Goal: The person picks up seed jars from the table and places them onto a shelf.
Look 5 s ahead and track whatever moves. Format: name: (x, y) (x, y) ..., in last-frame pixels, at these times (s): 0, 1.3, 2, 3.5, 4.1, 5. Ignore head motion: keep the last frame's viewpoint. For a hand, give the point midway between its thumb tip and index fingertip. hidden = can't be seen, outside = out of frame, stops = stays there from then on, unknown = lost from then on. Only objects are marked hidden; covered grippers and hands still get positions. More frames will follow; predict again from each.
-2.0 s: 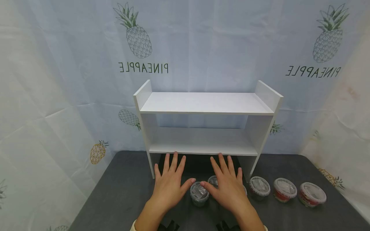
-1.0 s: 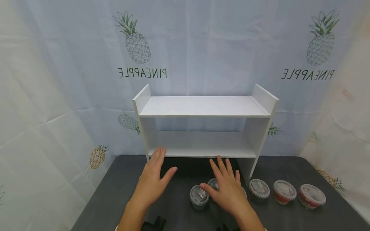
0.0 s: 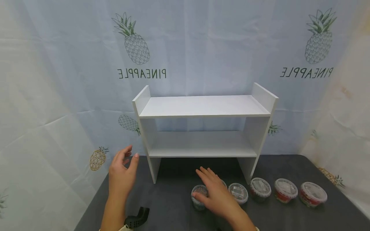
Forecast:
green-labeled seed jar with clear lid: (199, 197) (199, 197) (199, 197) (196, 196) (186, 200) (183, 198)
left hand: (133, 151) (143, 145) (147, 150) stops
right hand: (194, 184) (184, 207) (182, 210) (198, 200) (188, 202) (186, 202)

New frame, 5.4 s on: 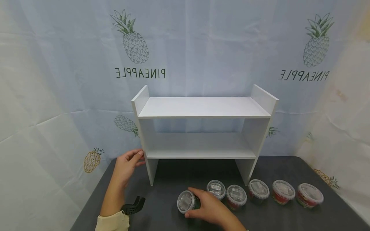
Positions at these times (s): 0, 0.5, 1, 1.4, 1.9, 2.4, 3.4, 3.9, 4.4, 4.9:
green-labeled seed jar with clear lid: (187, 202) (188, 202) (209, 169) (232, 142) (241, 134) (237, 140) stops

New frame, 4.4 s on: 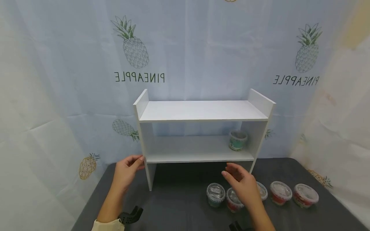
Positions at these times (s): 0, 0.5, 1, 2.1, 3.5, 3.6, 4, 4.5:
green-labeled seed jar with clear lid: (216, 194) (216, 194) (214, 193) (202, 194) (201, 184) (202, 180) (207, 158) (200, 149)
right hand: (226, 170) (212, 194) (214, 194) (200, 195) (199, 185) (200, 181) (207, 159) (199, 149)

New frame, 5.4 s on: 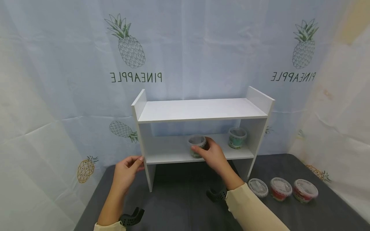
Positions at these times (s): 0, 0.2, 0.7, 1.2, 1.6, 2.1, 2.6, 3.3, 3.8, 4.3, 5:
right hand: (197, 143) (196, 140) (193, 138) (194, 138) (194, 138) (196, 138) (204, 146) (219, 176) (216, 189) (223, 192) (228, 188)

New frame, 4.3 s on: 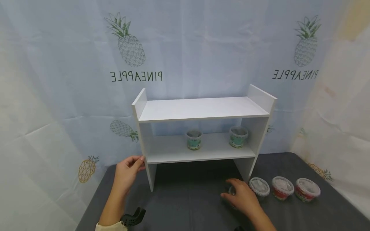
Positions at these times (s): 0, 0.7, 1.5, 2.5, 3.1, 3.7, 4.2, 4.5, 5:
red-and-black-labeled seed jar with clear lid: (234, 192) (234, 192) (233, 194) (235, 194) (230, 196) (229, 194) (228, 194) (227, 193) (217, 192)
right hand: (224, 191) (229, 187) (231, 190) (227, 194) (225, 193) (227, 193) (228, 193) (227, 192) (216, 189)

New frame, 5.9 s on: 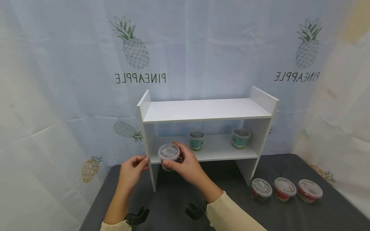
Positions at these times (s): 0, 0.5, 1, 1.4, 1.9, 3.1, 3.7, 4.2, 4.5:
red-and-black-labeled seed jar with clear lid: (169, 155) (161, 144) stops
right hand: (168, 153) (159, 140) (161, 138) (167, 145) (214, 179) (266, 188) (267, 189) stops

